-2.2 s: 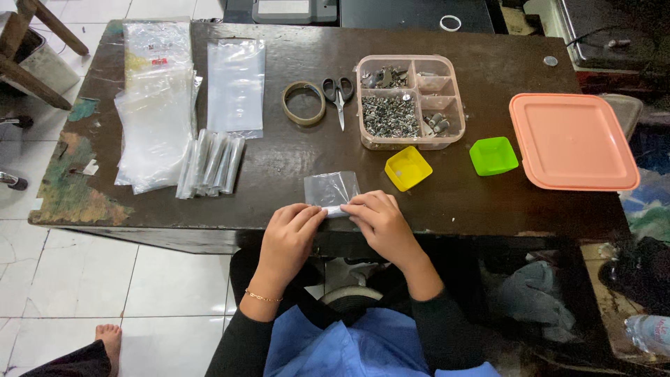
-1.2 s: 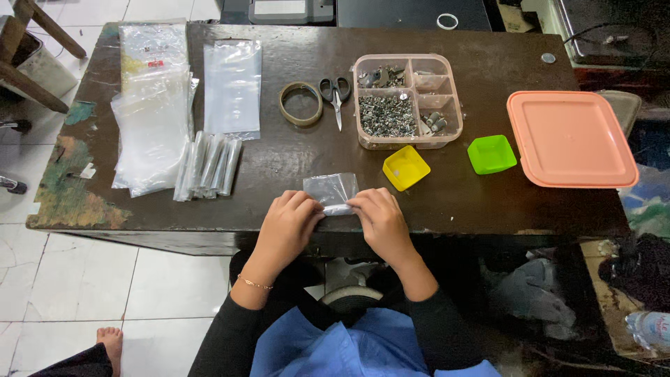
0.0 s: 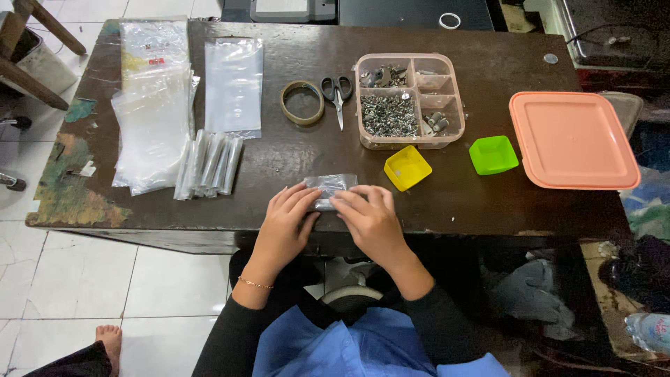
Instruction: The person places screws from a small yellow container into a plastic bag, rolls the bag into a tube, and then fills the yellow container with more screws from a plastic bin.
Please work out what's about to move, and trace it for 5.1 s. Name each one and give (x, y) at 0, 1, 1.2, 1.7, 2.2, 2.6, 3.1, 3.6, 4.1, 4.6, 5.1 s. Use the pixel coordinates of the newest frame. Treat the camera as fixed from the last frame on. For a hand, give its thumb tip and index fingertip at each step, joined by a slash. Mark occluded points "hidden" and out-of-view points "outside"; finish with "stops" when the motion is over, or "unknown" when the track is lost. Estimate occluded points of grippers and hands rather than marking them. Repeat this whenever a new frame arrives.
clear plastic bag with screws: (331, 193) (332, 195) (330, 194) (329, 194) (329, 191) (332, 190) (334, 188) (337, 182) (335, 179) (356, 129) (383, 36)
left hand: (317, 215)/(321, 191) (318, 213)/(317, 205) (316, 213)/(317, 202) (320, 209)/(317, 204) (315, 200)/(314, 200) (325, 200)/(325, 195) (322, 193)/(318, 193) (326, 192)/(330, 183) (325, 183)/(329, 177) (349, 146)/(351, 127) (376, 56)/(376, 40)
right hand: (339, 211)/(331, 203) (363, 207)/(354, 199) (346, 211)/(334, 207) (344, 206)/(336, 205) (344, 199)/(342, 196) (345, 202)/(344, 194) (350, 189)/(351, 192) (352, 185)/(350, 187) (352, 181)/(349, 176) (376, 117)/(369, 105) (453, 24)/(452, 4)

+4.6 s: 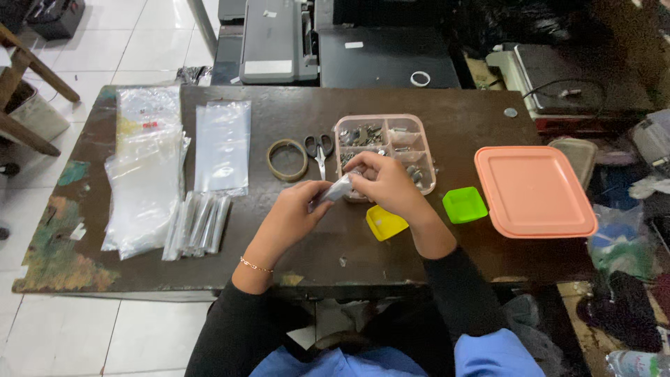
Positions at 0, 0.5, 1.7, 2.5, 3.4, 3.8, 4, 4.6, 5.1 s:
clear plastic bag with screws: (336, 190) (356, 111) (352, 85) (357, 80) (384, 89) (385, 88) (391, 91) (379, 94) (378, 103)
small piece of clear tape: hidden hidden hidden (398, 86) hidden hidden hidden (438, 28) (441, 32)
left hand: (330, 205)/(332, 188) (351, 128)/(350, 114) (347, 102)/(346, 90) (360, 103)/(358, 88) (375, 107)/(376, 88) (364, 107)/(370, 87) (370, 108)/(379, 90) (369, 118)/(364, 108) (373, 121)/(371, 120)
right hand: (354, 179)/(348, 168) (417, 98)/(415, 82) (412, 119)/(412, 117) (403, 97)/(404, 90) (396, 86)/(440, 54) (409, 78)/(452, 52) (392, 90)/(446, 36) (395, 88)/(439, 41) (397, 87)/(442, 44)

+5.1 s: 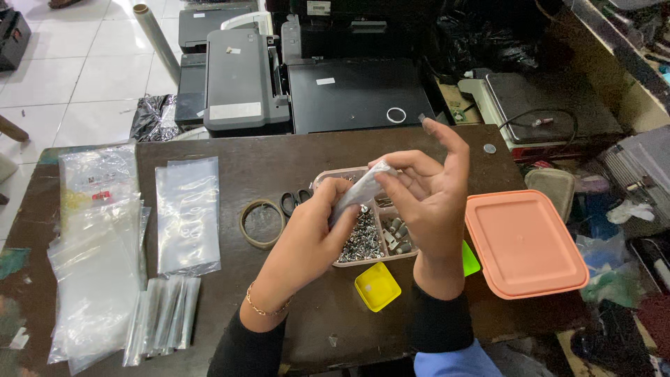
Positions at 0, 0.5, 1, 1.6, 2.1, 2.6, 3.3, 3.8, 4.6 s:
clear plastic bag with screws: (359, 192) (337, 167) (336, 168) (335, 166) (335, 167) (337, 170) (350, 180) (352, 182) (364, 223)
small piece of clear tape: (423, 117) (367, 179) (348, 175) (345, 175) (342, 175) hidden hidden hidden hidden
left hand: (354, 210)/(351, 207) (339, 192)/(341, 177) (338, 194)/(337, 175) (342, 191)/(336, 170) (340, 189)/(333, 169) (337, 192)/(328, 173) (344, 209)/(340, 179) (338, 205)/(344, 179) (344, 228)/(342, 149)
right hand: (379, 176)/(425, 128) (375, 187)/(369, 185) (354, 186)/(350, 188) (351, 181)/(347, 183) (346, 180)/(345, 185) (339, 182)/(344, 176) (353, 192)/(357, 184) (356, 193)/(355, 188) (364, 241)/(343, 212)

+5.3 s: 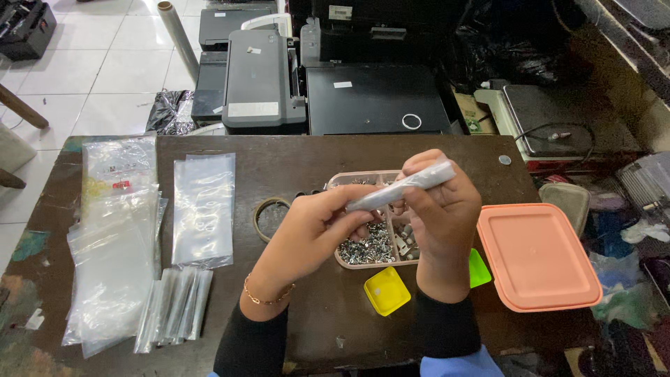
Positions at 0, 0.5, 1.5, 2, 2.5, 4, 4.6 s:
clear plastic bag with screws: (400, 187) (389, 185) (215, 287) (159, 303) (160, 303) hidden hidden
small yellow container: (387, 291) (387, 291) (387, 291) (387, 291) (387, 291) (387, 291) (317, 311)
pink divided plastic bin of screws: (381, 219) (381, 219) (381, 219) (381, 219) (381, 219) (381, 219) (379, 253)
left hand: (366, 215)/(381, 197) (359, 207)/(376, 192) (213, 303)/(192, 286) (161, 317)/(148, 308) (173, 306)/(143, 300) (175, 326)/(127, 322) (319, 339)/(302, 303)
right hand: (406, 186)/(409, 177) (421, 164)/(422, 161) (306, 283)/(307, 232) (367, 326)/(370, 309) (380, 331)/(382, 316) (350, 301)/(357, 275) (375, 310)/(366, 302)

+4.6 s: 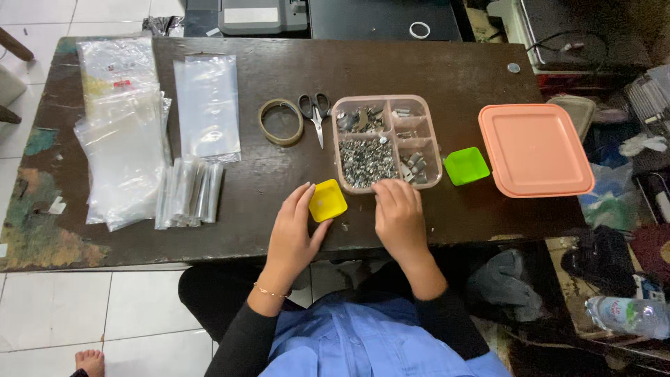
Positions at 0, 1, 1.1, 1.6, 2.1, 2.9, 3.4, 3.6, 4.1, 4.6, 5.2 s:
small yellow container: (326, 200) (316, 205) (316, 206) (317, 205) (319, 206) stops
pink divided plastic bin of screws: (385, 143) (385, 166) stops
small metal screw: hidden hidden hidden (371, 180) (371, 182) (373, 180) (339, 196) (323, 203) (309, 222) stops
left hand: (328, 221)/(313, 185) (315, 231)/(308, 197) (315, 231)/(308, 198) (314, 231)/(308, 201) (315, 233)/(304, 197) (314, 227)/(301, 198) (304, 225)/(294, 200) (297, 226)/(289, 202) stops
right hand: (381, 196)/(372, 188) (364, 199)/(361, 189) (364, 189)/(361, 183) (380, 184)/(370, 176) (376, 187)/(372, 176) (374, 185)/(375, 177) (349, 198)/(344, 195) (325, 203)/(320, 199) (372, 179)/(358, 172) (374, 187)/(368, 183) (367, 194)/(365, 191)

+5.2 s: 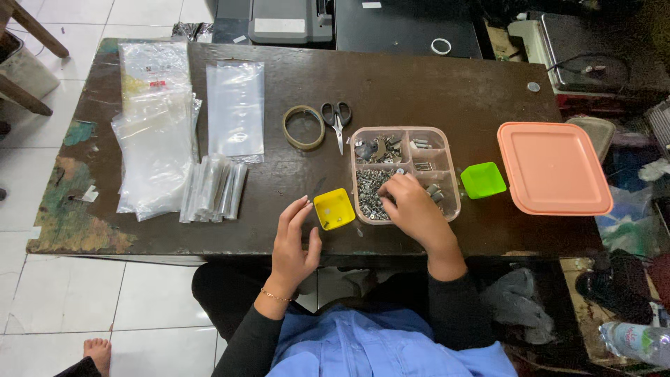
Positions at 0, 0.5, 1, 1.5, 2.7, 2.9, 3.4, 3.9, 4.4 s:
left hand: (313, 227)/(311, 204) (315, 228)/(311, 205) (314, 227)/(310, 203) (312, 225)/(309, 203) (393, 190)/(394, 186) (387, 176)/(388, 172) (378, 189)/(381, 183) stops
right hand: (383, 200)/(382, 198) (388, 195)/(387, 192) (391, 193)/(390, 187) (386, 197)/(379, 192) (330, 221)/(336, 231) (334, 218)/(328, 215) (391, 198)/(388, 190) (395, 187)/(395, 188) (396, 185)/(395, 182)

